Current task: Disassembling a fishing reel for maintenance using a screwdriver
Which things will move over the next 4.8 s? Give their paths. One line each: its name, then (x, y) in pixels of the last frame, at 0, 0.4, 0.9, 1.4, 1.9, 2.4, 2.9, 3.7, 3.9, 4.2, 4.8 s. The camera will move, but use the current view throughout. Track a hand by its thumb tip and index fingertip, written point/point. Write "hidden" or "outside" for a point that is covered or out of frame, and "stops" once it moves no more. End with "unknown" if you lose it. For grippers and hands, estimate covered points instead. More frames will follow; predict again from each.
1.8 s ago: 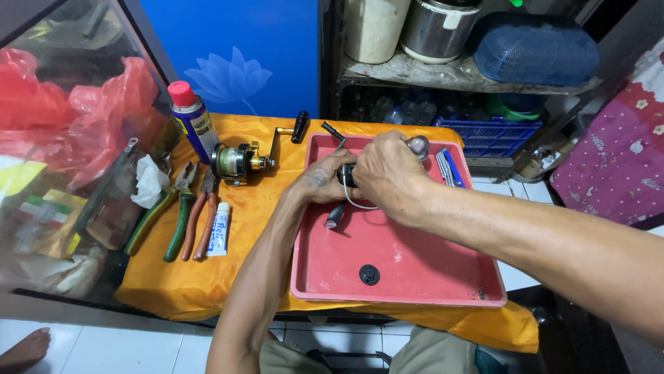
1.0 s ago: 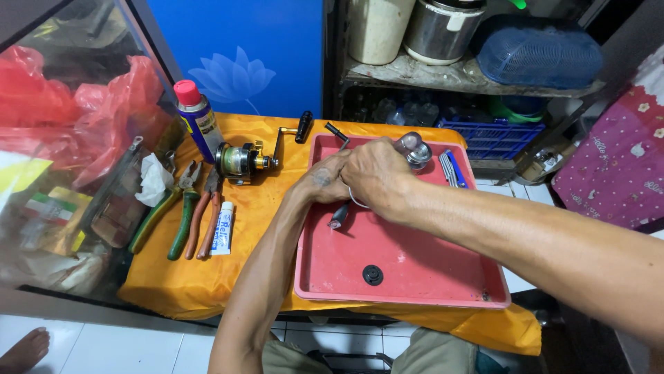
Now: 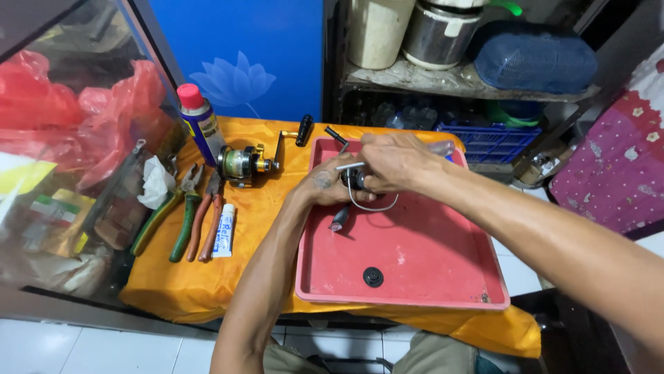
screwdriver with clear and red handle: (399, 156) (393, 158) (399, 153) (422, 136) (453, 179) (444, 178) (462, 192) (499, 224) stops
right hand: (362, 184)/(371, 166) (361, 182)/(372, 171) (359, 181)/(368, 167) (390, 160)/(407, 155) (413, 200)/(424, 201) (412, 195)/(409, 194) (427, 177)/(415, 164) (461, 195)/(460, 175) (463, 190)/(457, 173) (430, 181)/(429, 165) (367, 183)/(368, 176)

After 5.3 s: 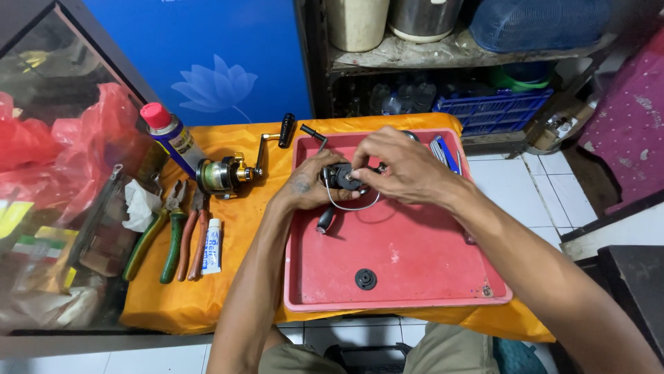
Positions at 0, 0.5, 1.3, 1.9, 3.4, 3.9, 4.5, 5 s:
right hand: (358, 176)/(358, 170) (397, 197)/(400, 194) (332, 207)/(335, 192) (362, 190)/(368, 180) (355, 185)/(358, 173) (348, 182)/(364, 176) (355, 187)/(358, 180) (349, 190)/(359, 178)

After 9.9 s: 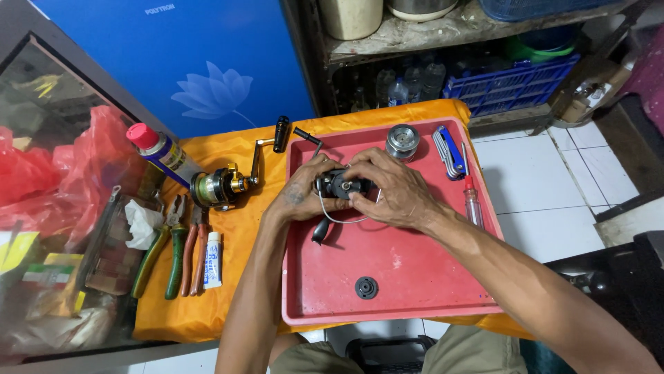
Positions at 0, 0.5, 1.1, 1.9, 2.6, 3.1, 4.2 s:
small metal rotor nut: (345, 185) (347, 185) hidden hidden hidden hidden (400, 289)
right hand: (354, 197)/(347, 179) (353, 195)/(348, 183) (350, 188)/(346, 183) (347, 186)/(355, 185) (326, 205)/(338, 174) (398, 198)/(410, 189) (408, 291)/(396, 291)

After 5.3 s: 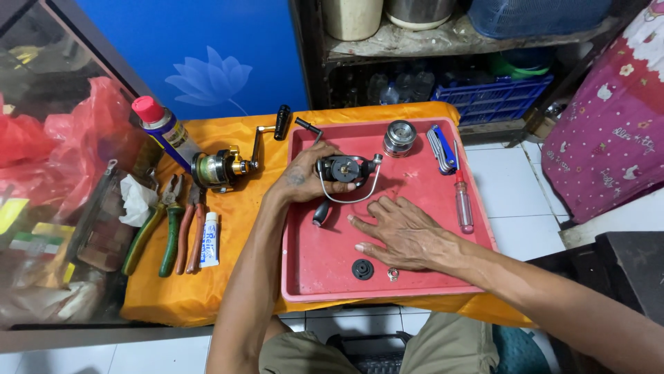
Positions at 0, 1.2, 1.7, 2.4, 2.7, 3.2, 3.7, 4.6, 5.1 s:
left hand: (350, 191)/(345, 161) (344, 206)/(343, 163) (349, 207)/(344, 163) (348, 206)/(342, 166) (355, 207)/(346, 165) (350, 203)/(346, 167) (355, 203)/(348, 176) (346, 203)/(339, 172) (352, 203)/(340, 173)
right hand: (359, 249)/(356, 223) (348, 194)/(341, 154) (349, 191)/(341, 157) (349, 193)/(343, 158) (348, 192)/(343, 158) (348, 192)/(343, 156) (344, 189)/(342, 150) (347, 201)/(345, 150) (372, 231)/(362, 215)

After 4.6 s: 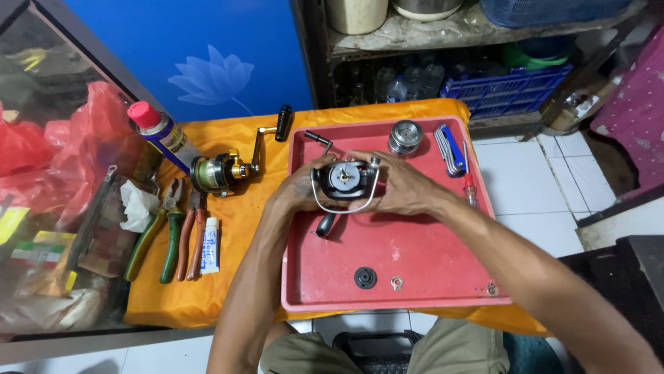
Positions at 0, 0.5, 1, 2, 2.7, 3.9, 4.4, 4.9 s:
black spinning reel body with crank: (339, 182) (340, 183) (339, 182) (337, 180) (342, 187) (341, 185) (340, 187) (338, 197)
black reel rotor with wire bail: (345, 178) (345, 179) (342, 178) (343, 178) (381, 116) (409, 132) (404, 148) (348, 137)
left hand: (348, 209)/(341, 176) (354, 209)/(342, 177) (354, 211)/(343, 178) (344, 213)/(340, 177) (355, 211)/(350, 182) (352, 207)/(345, 188) (352, 209)/(345, 190) (348, 224)/(340, 204)
right hand: (347, 210)/(345, 156) (374, 239)/(365, 221) (416, 216)/(414, 196) (338, 201)/(336, 158) (369, 130)/(379, 96) (404, 145)/(422, 116) (401, 165)/(412, 135) (344, 146)/(357, 125)

